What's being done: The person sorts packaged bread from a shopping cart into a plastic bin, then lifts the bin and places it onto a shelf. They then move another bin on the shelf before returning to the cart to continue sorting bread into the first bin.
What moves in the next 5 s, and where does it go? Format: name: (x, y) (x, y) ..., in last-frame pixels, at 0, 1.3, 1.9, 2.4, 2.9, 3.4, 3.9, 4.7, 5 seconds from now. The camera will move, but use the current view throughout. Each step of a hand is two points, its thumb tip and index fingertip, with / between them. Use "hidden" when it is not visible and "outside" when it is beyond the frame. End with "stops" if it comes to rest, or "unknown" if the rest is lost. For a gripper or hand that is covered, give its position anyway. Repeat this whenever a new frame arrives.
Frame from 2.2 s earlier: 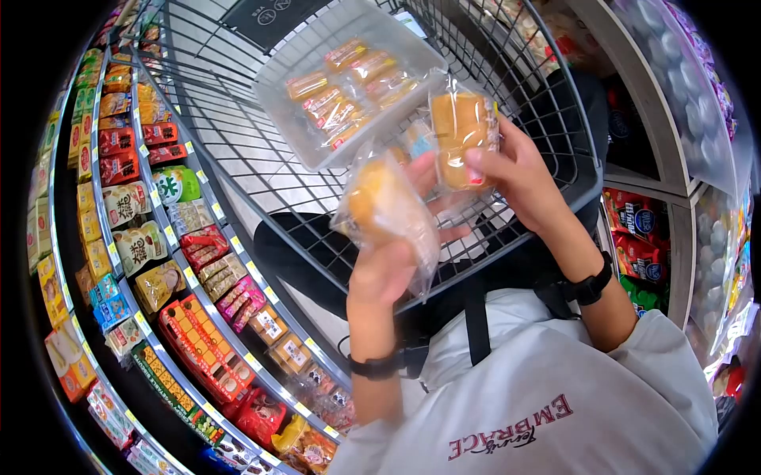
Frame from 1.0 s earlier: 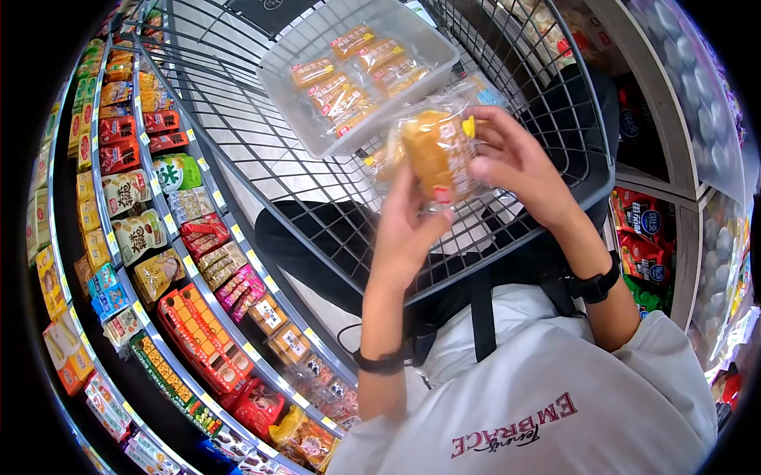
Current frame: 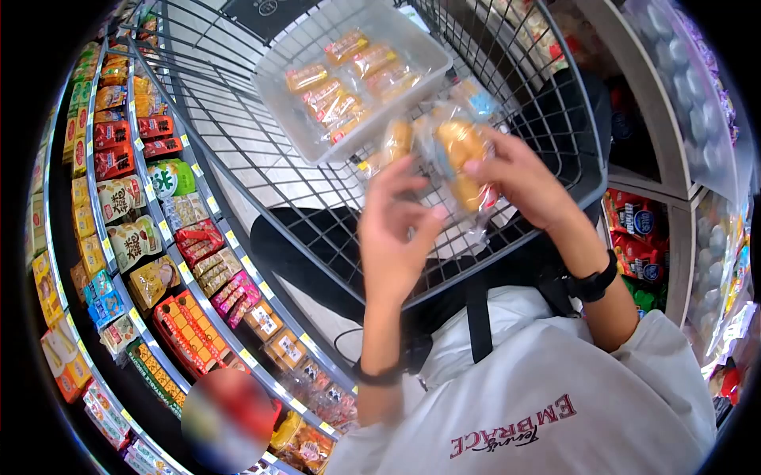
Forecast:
bread bun in clear wrapper: (386, 78) (386, 78) (386, 78) (383, 78) (342, 67) (423, 171) (422, 201) (427, 196) (413, 192)
bread bun in clear wrapper: (398, 90) (398, 90) (398, 90) (396, 100) (407, 71) (495, 215) (482, 159) (496, 172) (475, 152)
left hand: (448, 213)/(408, 155) (267, 134)/(262, 130) (260, 133)/(258, 129) (260, 131)/(260, 121) (340, 159)/(300, 92) (507, 286)/(454, 162) (474, 244)/(375, 156) (488, 246)/(389, 155) (474, 224)/(372, 156)
right hand: (466, 165)/(448, 137) (408, 99)/(376, 66) (389, 107)/(354, 75) (392, 105)/(377, 84) (417, 15)/(368, 35) (506, 164)/(440, 151) (494, 173)/(475, 148) (535, 163)/(497, 115) (492, 183)/(495, 108)

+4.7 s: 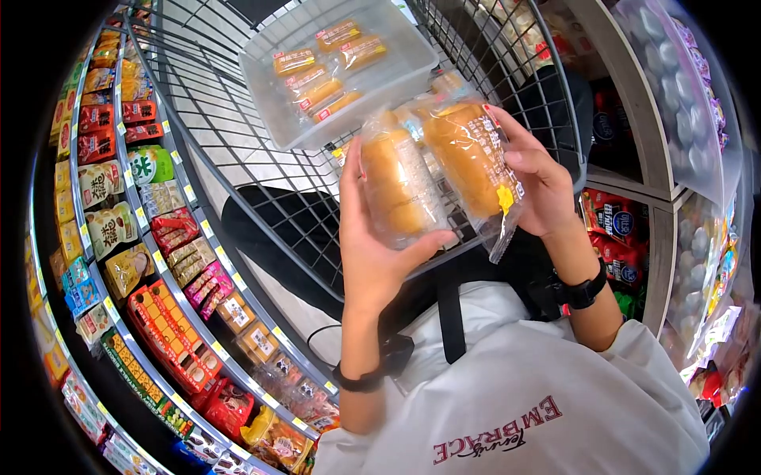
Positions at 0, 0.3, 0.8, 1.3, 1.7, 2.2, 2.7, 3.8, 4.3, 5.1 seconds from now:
bread bun in clear wrapper: (397, 182) (381, 179) (370, 184) (380, 188) (376, 181) stops
bread bun in clear wrapper: (471, 160) (449, 139) (425, 168) (422, 167) (400, 161) (400, 161) hidden hidden hidden hidden
bread bun in clear wrapper: (317, 94) (317, 94) (317, 94) (317, 94) (316, 97) (299, 81) (397, 180) (391, 162) (378, 186) (366, 203)
bread bun in clear wrapper: (335, 107) (335, 107) (335, 107) (335, 107) (335, 107) (319, 84) (481, 186) (424, 136) (417, 150) (421, 172)
left hand: (458, 233)/(360, 139) (444, 211)/(343, 139) (432, 213)/(339, 146) (358, 213)/(305, 151) (276, 186)/(275, 163) (275, 187)/(278, 170) (458, 257)/(326, 107) (446, 163)/(342, 107) (316, 164)/(345, 121) (367, 116)/(337, 80)
right hand: (510, 151)/(474, 103) (464, 168)/(473, 95) (457, 201)/(441, 137) (439, 173)/(432, 139) (337, 102)/(314, 90) (317, 86)/(301, 67) (512, 146)/(432, 141) (411, 220)/(427, 121) (443, 208)/(431, 130) (432, 88)/(419, 67)

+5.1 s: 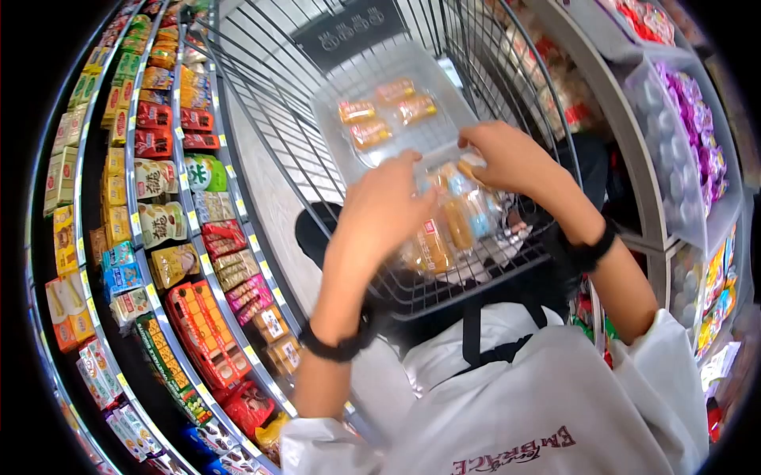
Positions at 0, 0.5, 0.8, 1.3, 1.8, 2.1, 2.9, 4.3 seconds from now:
bread bun in clear wrapper: (357, 112) (357, 112) (352, 111) (369, 115) (421, 233) (448, 216) (406, 214) (420, 215)
bread bun in clear wrapper: (370, 134) (375, 137) (377, 138) (383, 125) (403, 192) (412, 237) (441, 216) (394, 243)
bread bun in clear wrapper: (415, 109) (403, 111) (406, 113) (403, 88) (486, 156) (525, 203) (494, 224) (511, 204)
bread bun in clear wrapper: (395, 90) (391, 91) (391, 95) (396, 70) (455, 114) (480, 163) (475, 159) (491, 156)
left hand: (433, 188)/(410, 155) (379, 144)/(368, 109) (371, 148)/(372, 112) (386, 130)/(374, 116) (413, 202)/(392, 165) (409, 256)/(410, 185) (454, 229)/(412, 198) (369, 257)/(388, 193)
right hand: (476, 164)/(468, 145) (427, 118)/(391, 96) (417, 104)/(394, 99) (398, 91)/(397, 75) (492, 150)/(461, 133) (548, 196)/(489, 168) (493, 230)/(476, 182) (516, 191)/(488, 172)

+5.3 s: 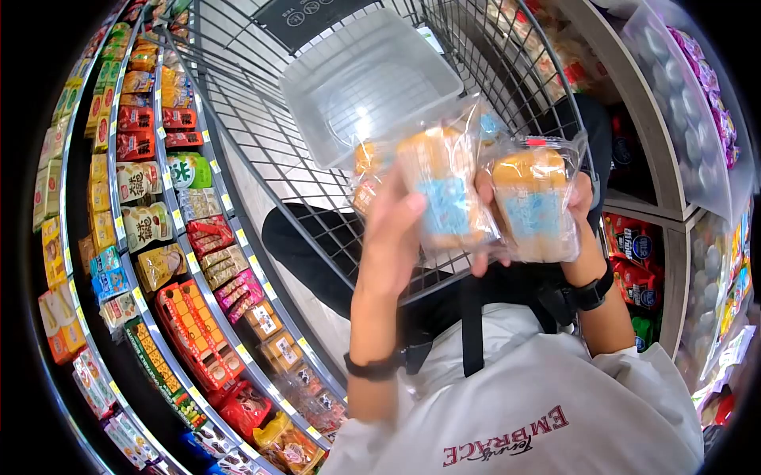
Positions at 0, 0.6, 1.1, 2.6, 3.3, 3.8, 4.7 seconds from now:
bread bun in clear wrapper: (371, 166) (366, 163) (368, 159) (370, 156) (262, 126) (319, 108) (286, 94)
bread bun in clear wrapper: (444, 188) (413, 193) (412, 199) (405, 205) (358, 203) stops
bread bun in clear wrapper: (534, 202) (513, 156) (489, 166) (454, 192) (401, 200) stops
bread bun in clear wrapper: hidden (457, 126) (448, 130) (444, 154) (353, 64) (300, 81) hidden
left hand: (423, 196)/(413, 139) (373, 175)/(378, 133) (384, 168)/(387, 140) (384, 170)/(389, 147) (255, 122)/(209, 88) (287, 110)/(245, 63) (295, 97)/(220, 61)
right hand: (570, 183)/(483, 179) (526, 131)/(479, 129) (510, 130)/(477, 127) (468, 180)/(457, 145) (445, 84)/(425, 50) (328, 88)/(319, 80) (250, 67)/(256, 74)

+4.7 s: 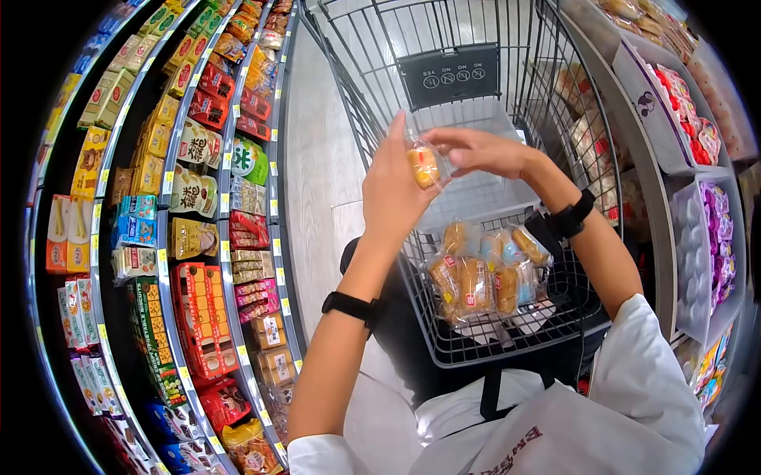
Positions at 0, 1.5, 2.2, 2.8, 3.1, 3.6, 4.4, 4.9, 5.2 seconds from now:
bread bun in clear wrapper: (460, 239) (460, 239) (460, 239) (460, 239) (460, 239) (460, 239) (469, 207) (444, 154) (459, 131)
bread bun in clear wrapper: (424, 165) (440, 173) stops
bread bun in clear wrapper: (474, 285) (474, 285) (474, 285) (477, 283) (464, 246) (440, 199) hidden hidden (447, 202)
left hand: (443, 179)/(399, 113) (408, 162)/(413, 146) (409, 162)/(414, 149) (410, 162)/(415, 157) (408, 161)/(413, 157) (408, 160)/(412, 157) (435, 176)/(436, 154) (453, 181)/(434, 143) (414, 162)/(416, 149)
right hand: (442, 148)/(417, 140) (421, 141)/(439, 134) (440, 165)/(447, 166) (499, 280)/(461, 268) (486, 251)/(472, 224) (443, 204)/(433, 179) (500, 200)/(485, 184) (435, 150)/(442, 131) (468, 137)/(455, 118)

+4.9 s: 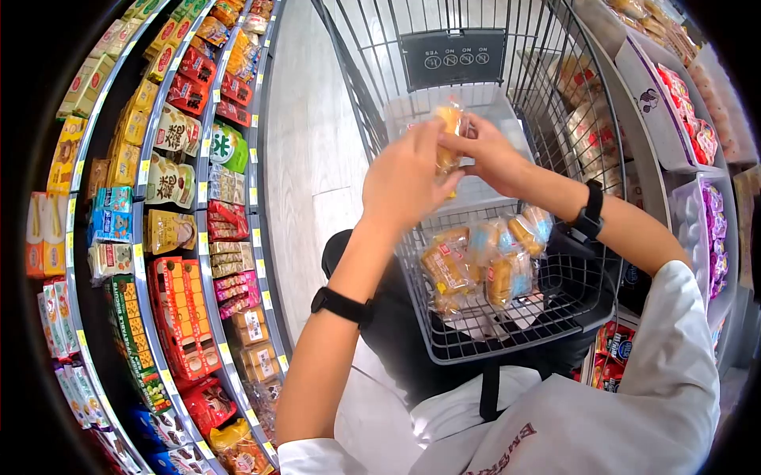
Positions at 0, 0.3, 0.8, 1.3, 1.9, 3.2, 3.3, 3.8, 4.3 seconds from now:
bread bun in clear wrapper: (448, 137) (454, 115) (461, 122) (469, 131) stops
bread bun in clear wrapper: hidden hidden hidden hidden (458, 261) (455, 179) (452, 174) (433, 140) (484, 181)
bread bun in clear wrapper: (447, 267) (447, 267) (447, 267) (443, 266) (473, 143) hidden hidden (475, 157) (475, 157)
left hand: (457, 166)/(439, 124) (414, 144)/(417, 130) (412, 143)/(417, 140) (416, 149)/(419, 146) (410, 143)/(413, 140) (438, 137)/(437, 121) (444, 137)/(437, 121) (431, 124)/(407, 114) (412, 135)/(413, 127)
right hand: (440, 131)/(443, 113) (463, 122)/(450, 102) (462, 146)/(459, 131) (433, 283)/(443, 241) (469, 144)/(465, 133) (467, 153)/(435, 134) (455, 150)/(438, 115) (439, 146)/(443, 105) (478, 171)/(470, 161)

